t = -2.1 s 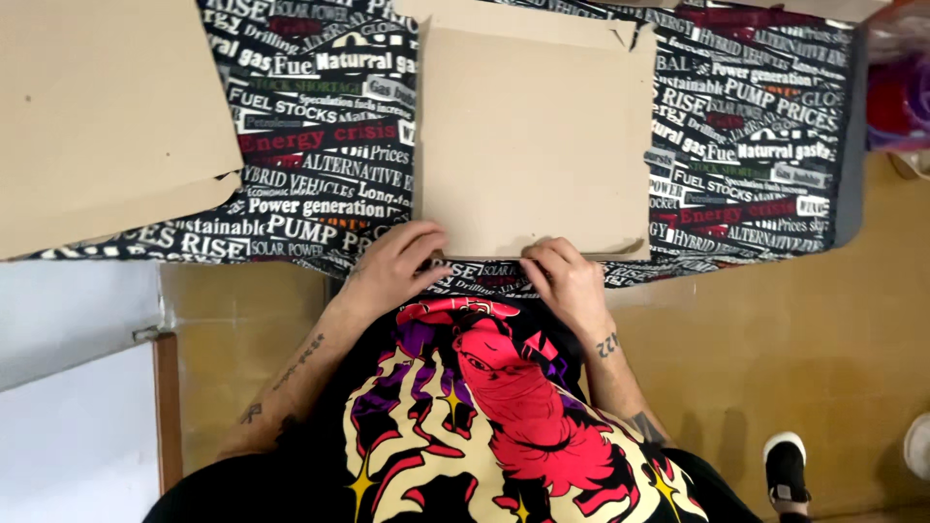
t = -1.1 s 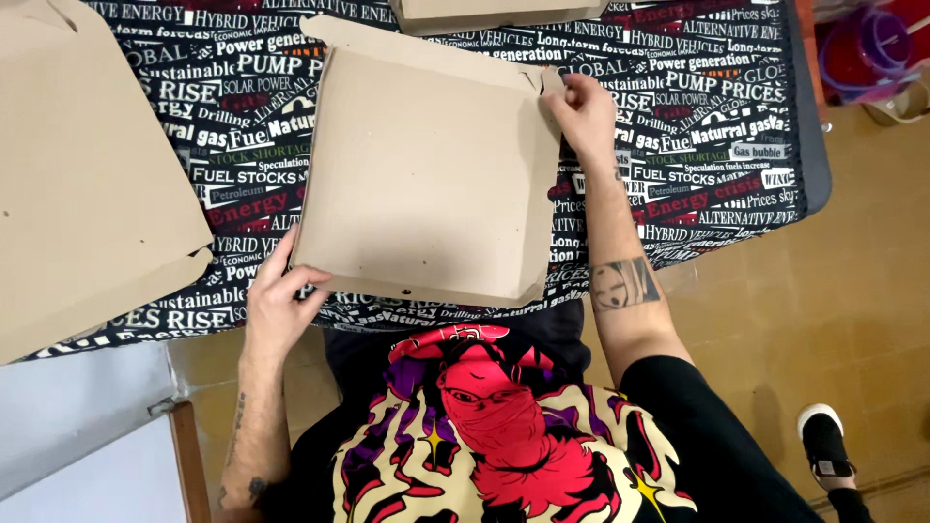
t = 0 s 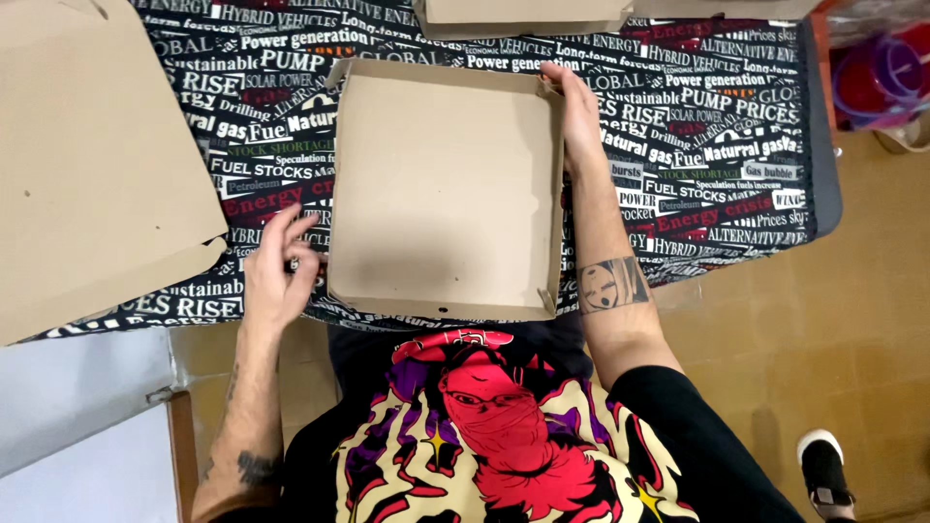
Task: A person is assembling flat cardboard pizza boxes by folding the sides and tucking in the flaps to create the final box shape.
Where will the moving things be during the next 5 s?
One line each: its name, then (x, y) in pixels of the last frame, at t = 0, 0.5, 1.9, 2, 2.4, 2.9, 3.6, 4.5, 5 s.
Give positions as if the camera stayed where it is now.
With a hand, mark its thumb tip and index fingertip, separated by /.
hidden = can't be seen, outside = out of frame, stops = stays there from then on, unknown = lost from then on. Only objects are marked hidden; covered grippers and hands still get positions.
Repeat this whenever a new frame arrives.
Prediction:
brown cardboard pizza box half: (448, 189) (445, 192) (445, 185) (445, 185) (445, 188) (441, 179) (440, 174) (549, 182) (645, 163)
brown cardboard pizza box half: (94, 160) (94, 160) (94, 160) (94, 160) (94, 160) (94, 160) (94, 160) (94, 160) (46, 167)
left hand: (312, 248)/(297, 207) (333, 59)/(338, 57) (470, 278)/(463, 249) (507, 315)/(503, 288) (553, 315)/(539, 317) (549, 309)/(532, 312) (538, 292)/(513, 295) (456, 301)/(447, 281) (209, 256)/(195, 238)
right hand: (565, 70)/(540, 65) (556, 82)/(542, 76) (599, 124)/(589, 111) (579, 187)/(566, 173) (553, 284)/(549, 266) (545, 278)/(549, 262) (544, 274)/(544, 270) (534, 306)/(535, 289) (631, 273)/(639, 267)

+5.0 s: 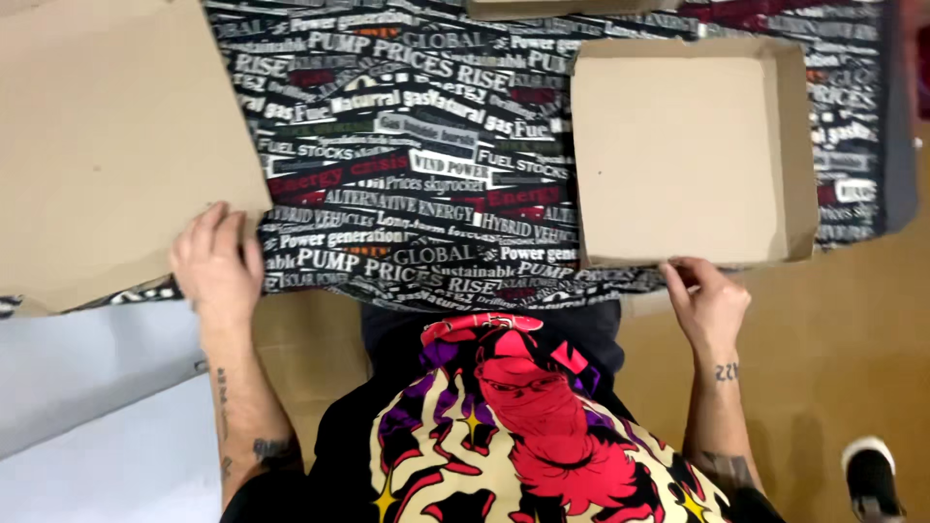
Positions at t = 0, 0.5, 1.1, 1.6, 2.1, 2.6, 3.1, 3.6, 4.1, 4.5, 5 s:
brown cardboard pizza box half: (689, 153) (790, 134) (781, 141) (781, 141) (781, 141) (781, 141) (781, 141) (781, 141) (781, 141) (783, 138) (826, 153)
brown cardboard pizza box half: (113, 148) (284, 137) (488, 191) (522, 146) (527, 142) (421, 127) (422, 140) (445, 151) (410, 151) (405, 157) (487, 170)
left hand: (253, 234)/(241, 217) (363, 258)/(369, 248) (455, 352)/(462, 348) (448, 273)/(437, 268) (453, 259)/(451, 249) (272, 201)/(262, 182) (473, 291)/(460, 291) (459, 290)/(437, 294) (398, 285)/(382, 283) (353, 303)/(347, 299) (406, 305)/(398, 306)
right hand: (666, 267)/(676, 261) (745, 243)/(767, 228) (536, 314)/(542, 300) (520, 252)/(533, 249) (506, 256)/(513, 249) (585, 252)/(581, 235) (498, 238)/(500, 230) (474, 284)/(481, 275) (501, 284)/(500, 269) (797, 250)/(848, 266) (801, 261)/(858, 243)

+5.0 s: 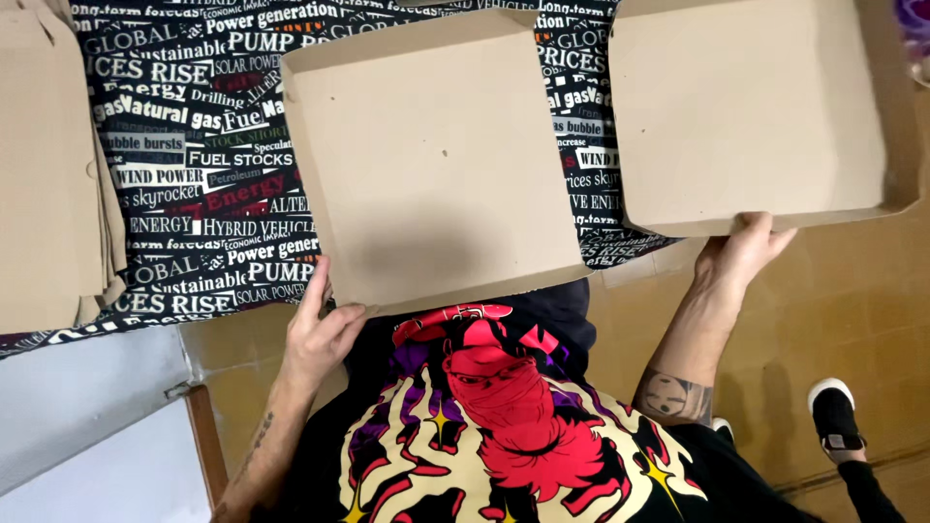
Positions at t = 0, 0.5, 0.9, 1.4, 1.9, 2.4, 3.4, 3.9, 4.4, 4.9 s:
brown cardboard pizza box half: (759, 113) (666, 113) (493, 120) (489, 126) (498, 132) (504, 129) (501, 114) (519, 144) (521, 153) (515, 162)
brown cardboard pizza box half: (433, 163) (472, 146) (397, 171) hidden hidden hidden hidden hidden hidden hidden
left hand: (366, 310)/(358, 312) (397, 278)/(388, 276) (413, 255)/(401, 256) (413, 252)/(382, 221) (419, 250)/(422, 212) (423, 252)/(414, 223) (438, 248)/(415, 207) (398, 118)/(370, 90) (416, 58)/(384, 85) (395, 69)/(388, 86)
right hand: (746, 221)/(797, 198) (656, 206)/(711, 200) (541, 214)/(527, 195) (494, 232)/(482, 214) (572, 241)/(603, 203) (603, 234)/(628, 204) (611, 213)/(626, 195) (641, 223)/(654, 210) (644, 224)/(662, 207) (632, 233)/(643, 209)

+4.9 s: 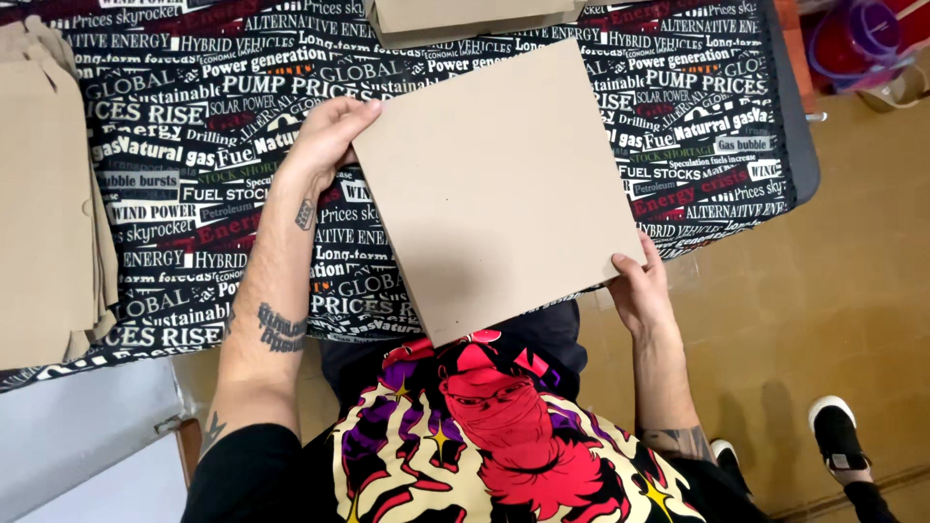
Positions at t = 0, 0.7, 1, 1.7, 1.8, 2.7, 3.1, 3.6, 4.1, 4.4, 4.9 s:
brown cardboard pizza box half: (497, 189) (501, 174) (538, 38) outside outside outside stops
brown cardboard pizza box half: (46, 203) (46, 203) (46, 203) (46, 203) (46, 203) (46, 203) outside outside outside (113, 270) (423, 237)
left hand: (380, 104)/(374, 120) (369, 134)/(352, 114) (445, 201)/(387, 91) outside outside (279, 76)/(247, 42) (88, 244)/(68, 246) (99, 239)/(70, 234) (43, 254)/(69, 254) (303, 301)/(311, 301) (412, 350)/(412, 349)
right hand: (614, 255)/(624, 232) (646, 231)/(650, 199) (671, 126)/(675, 101) (594, 85)/(617, 59) (573, 147)/(584, 114) (549, 177)/(551, 162) (547, 173)/(551, 152) (547, 172)/(550, 153) (546, 176)/(548, 159) (552, 176)/(565, 143) (566, 256)/(542, 264)

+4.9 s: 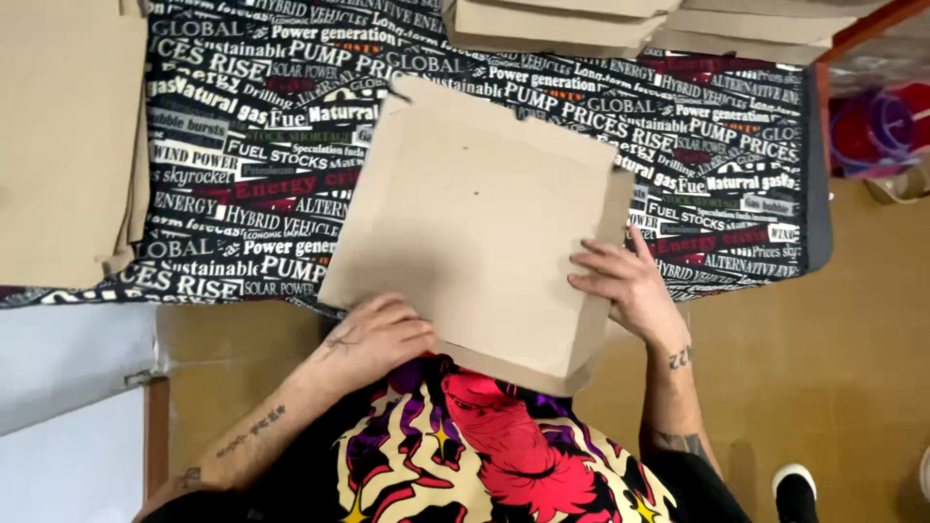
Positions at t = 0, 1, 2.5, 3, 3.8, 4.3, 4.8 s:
brown cardboard pizza box half: (480, 232) (520, 174) (513, 197) (495, 221) (500, 220) (496, 224) (507, 188)
left hand: (434, 342)/(433, 341) (418, 295)/(418, 287) (397, 303)/(389, 300) (371, 318)/(365, 316) (369, 316)/(359, 315) (371, 316)/(361, 315) (413, 295)/(403, 291)
right hand: (594, 280)/(569, 283) (500, 291)/(502, 289) (623, 196)/(641, 178) (590, 149)/(598, 136) (625, 147)/(630, 136) (621, 140)/(603, 137) (681, 204)/(668, 183)

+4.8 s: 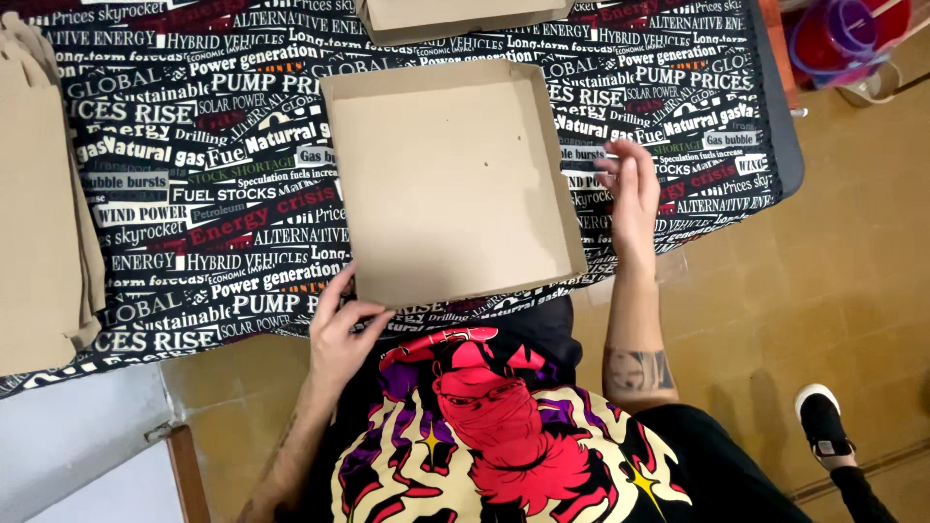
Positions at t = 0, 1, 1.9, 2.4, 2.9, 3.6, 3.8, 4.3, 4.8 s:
brown cardboard pizza box half: (450, 186) (618, 136) (642, 137) stops
brown cardboard pizza box half: (41, 211) outside (252, 247) (364, 218) (383, 209) (370, 212) (379, 209) (388, 200) (386, 204)
narrow cardboard strip: hidden hidden (210, 239) (250, 186) (229, 192) outside hidden hidden hidden
left hand: (389, 309)/(378, 308) (101, 281)/(69, 313) (420, 274)/(422, 273) (397, 286)/(375, 246) (325, 295)/(312, 288) outside outside outside outside
right hand: (635, 160)/(619, 141) (629, 239)/(616, 233) (483, 246)/(472, 205) (517, 220)/(514, 180) (524, 206)/(509, 180) (518, 204)/(504, 185) (521, 202)/(508, 182) (530, 200)/(517, 181) (530, 209)/(523, 181)

